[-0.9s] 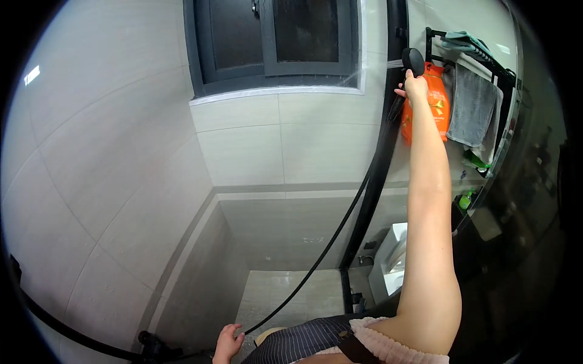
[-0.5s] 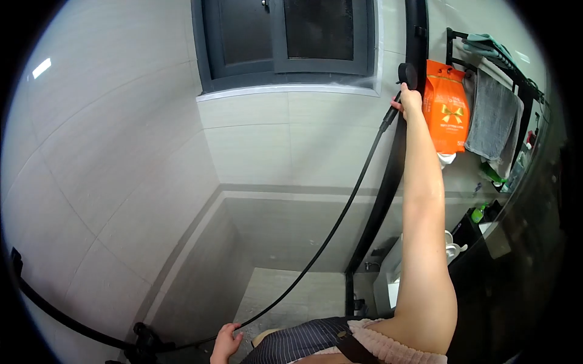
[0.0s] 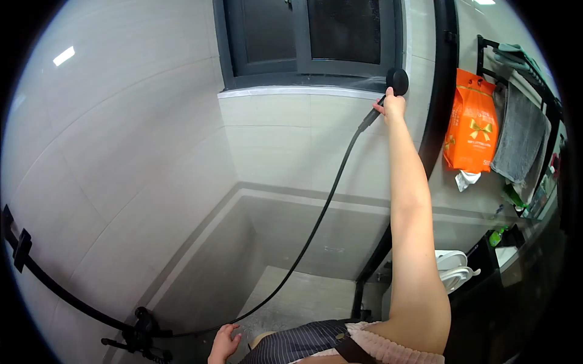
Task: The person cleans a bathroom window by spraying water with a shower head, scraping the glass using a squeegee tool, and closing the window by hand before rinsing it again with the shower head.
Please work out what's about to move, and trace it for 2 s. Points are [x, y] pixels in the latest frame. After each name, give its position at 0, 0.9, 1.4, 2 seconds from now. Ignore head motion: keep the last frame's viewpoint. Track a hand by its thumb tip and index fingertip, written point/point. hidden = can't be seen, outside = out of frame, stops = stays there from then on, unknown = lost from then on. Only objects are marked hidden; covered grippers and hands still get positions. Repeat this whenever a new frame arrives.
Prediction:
black handheld shower head with hose: [394, 86] [334, 80] [307, 78] [313, 139]
left hand: [240, 336]/[237, 327] [191, 322]/[184, 318] [171, 323]/[173, 323] [179, 312]/[177, 311]
right hand: [388, 86]/[386, 94] [329, 86]/[325, 91] [302, 84]/[300, 90] [312, 150]/[314, 150]

